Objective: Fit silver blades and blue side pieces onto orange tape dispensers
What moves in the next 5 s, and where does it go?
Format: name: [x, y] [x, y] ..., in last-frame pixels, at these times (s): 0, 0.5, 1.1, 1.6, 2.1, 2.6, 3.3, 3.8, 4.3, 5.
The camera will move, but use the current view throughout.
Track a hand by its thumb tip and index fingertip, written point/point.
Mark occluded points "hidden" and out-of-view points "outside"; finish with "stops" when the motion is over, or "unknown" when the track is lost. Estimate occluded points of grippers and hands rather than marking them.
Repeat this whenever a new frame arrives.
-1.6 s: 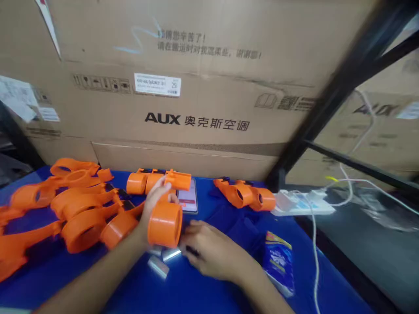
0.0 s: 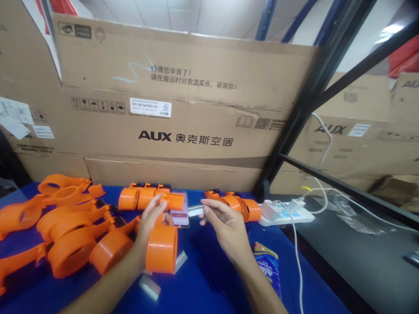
orange tape dispenser: hidden [169, 245] [181, 265] [184, 256] [182, 255] [180, 257] [167, 251] [157, 246] [175, 254] [178, 256]
silver blade: [196, 210] [200, 203] [196, 209] [192, 216] [191, 214] [183, 210] [173, 200] [167, 192] hidden hidden
right hand: [204, 206]/[202, 200] [203, 206]/[205, 202] [205, 210]/[201, 206] [199, 218]/[194, 214] [206, 216]/[200, 217] [194, 225]/[187, 214] [181, 249]/[175, 240] [179, 243]/[178, 241] [190, 209]/[184, 203] [215, 204]/[209, 199]

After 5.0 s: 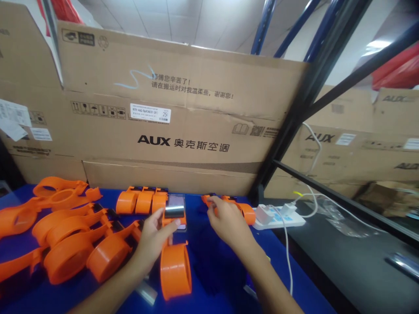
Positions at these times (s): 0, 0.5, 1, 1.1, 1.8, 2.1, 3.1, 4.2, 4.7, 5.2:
orange tape dispenser: [175, 260] [175, 263] [175, 262] [175, 262] [174, 255] [175, 255] [173, 266] [153, 238] [162, 251] [163, 255]
small blue side piece: hidden hidden hidden hidden [189, 210] [183, 211] [184, 218] hidden [157, 207] [160, 209]
left hand: [180, 218]/[175, 216] [183, 221]/[179, 217] [183, 219]/[179, 217] [182, 219]/[178, 217] [177, 215]/[174, 211] [177, 215]/[174, 212] [182, 220]/[171, 199] [143, 193]/[162, 194] [154, 200]/[173, 204] [158, 202]/[173, 202]
right hand: [211, 208]/[206, 203] [202, 217]/[203, 212] [203, 218]/[198, 218] [202, 216]/[198, 216] [187, 214]/[185, 211] [186, 219]/[180, 203] [194, 214]/[186, 200] [206, 212]/[207, 210] [197, 223]/[196, 217] [200, 225]/[199, 222]

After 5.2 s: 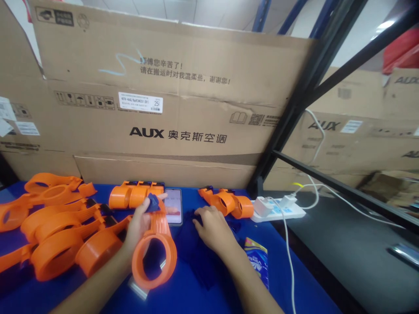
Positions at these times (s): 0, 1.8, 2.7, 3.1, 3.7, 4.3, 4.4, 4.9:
orange tape dispenser: [155, 249] [177, 244] [161, 216] [155, 218] [178, 251] [208, 190] [214, 188] [202, 198]
glossy black blade cover: hidden hidden hidden hidden [157, 212] [189, 168] [199, 170] hidden
small blue side piece: [153, 203] [162, 210] hidden hidden [171, 211] [195, 170] [206, 172] hidden
large blue plastic flap: hidden [187, 214] [183, 222] [178, 224] [179, 224] [199, 180] hidden hidden
left hand: [149, 195]/[167, 196] [161, 207]/[164, 199] [169, 220]/[163, 199] [169, 215]/[158, 206] [172, 219]/[167, 203] [178, 211]/[181, 200] [199, 227]/[197, 207] [211, 232]/[206, 218]
right hand: [196, 219]/[195, 215] [182, 215]/[179, 193] [173, 235]/[180, 202] [169, 239]/[176, 207] [183, 212]/[183, 235] [211, 196]/[212, 187] [215, 192]/[217, 185] [207, 194]/[212, 188]

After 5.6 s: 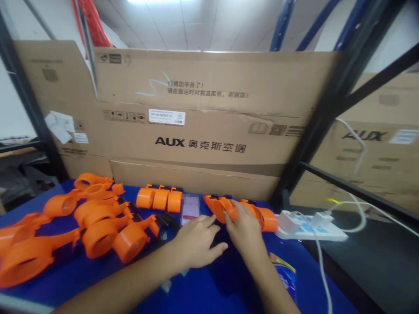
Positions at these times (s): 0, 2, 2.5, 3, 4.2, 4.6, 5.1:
orange tape dispenser: [98, 191] [202, 228] [185, 230] [171, 231] [174, 253] stops
silver blade: [186, 267] [186, 267] [186, 267] [185, 268] [209, 211] stops
right hand: [230, 209]/[229, 198] [227, 204]/[219, 202] [196, 228]/[196, 244] [188, 272]/[183, 255] [210, 213]/[208, 208] [211, 213]/[209, 209] [214, 214]/[211, 211]

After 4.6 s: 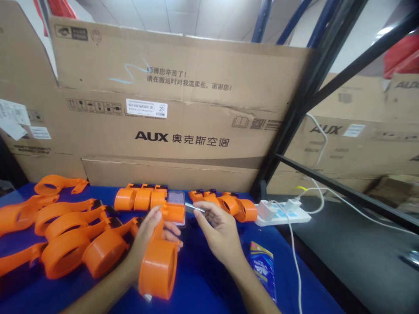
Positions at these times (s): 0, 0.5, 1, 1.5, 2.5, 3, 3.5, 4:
orange tape dispenser: [159, 256] [160, 256] [163, 251] [168, 254] [168, 256] [167, 255] stops
silver blade: [194, 207] [196, 209] [186, 203] [177, 204] [177, 205] [174, 204] [171, 202] [168, 201]
left hand: [164, 210]/[172, 215] [165, 212]/[170, 216] [165, 208]/[165, 205] [169, 210]/[169, 206] [169, 211]/[169, 208] unknown
right hand: [196, 210]/[194, 205] [199, 211]/[195, 207] [198, 209]/[195, 200] [197, 213]/[189, 208] [198, 218]/[193, 219] [183, 226]/[179, 224] [164, 245]/[165, 245] [187, 214]/[185, 204]

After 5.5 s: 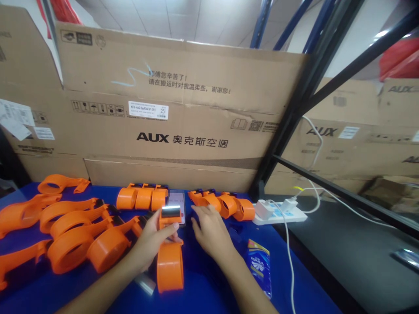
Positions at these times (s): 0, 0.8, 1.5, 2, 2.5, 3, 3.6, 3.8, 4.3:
orange tape dispenser: [170, 257] [168, 254] [168, 253] [169, 256] [169, 255] [169, 253] [171, 255] [168, 268] [169, 270]
small blue side piece: hidden [187, 209] [193, 205] [191, 211] [182, 211] [180, 212] [179, 209] [182, 218] [181, 224]
left hand: [179, 222]/[174, 216] [176, 218]/[172, 214] [177, 218]/[172, 213] [176, 217]/[173, 215] [174, 215]/[173, 213] [173, 214]/[171, 213] [175, 216]/[173, 214] [177, 221]/[177, 207] [183, 237]/[183, 209]
right hand: [195, 215]/[191, 207] [191, 211]/[184, 204] [193, 208]/[190, 196] [186, 212]/[193, 208] [183, 215]/[179, 208] [182, 220]/[176, 203] [186, 222]/[178, 202] [187, 216]/[182, 199] [186, 218]/[184, 204]

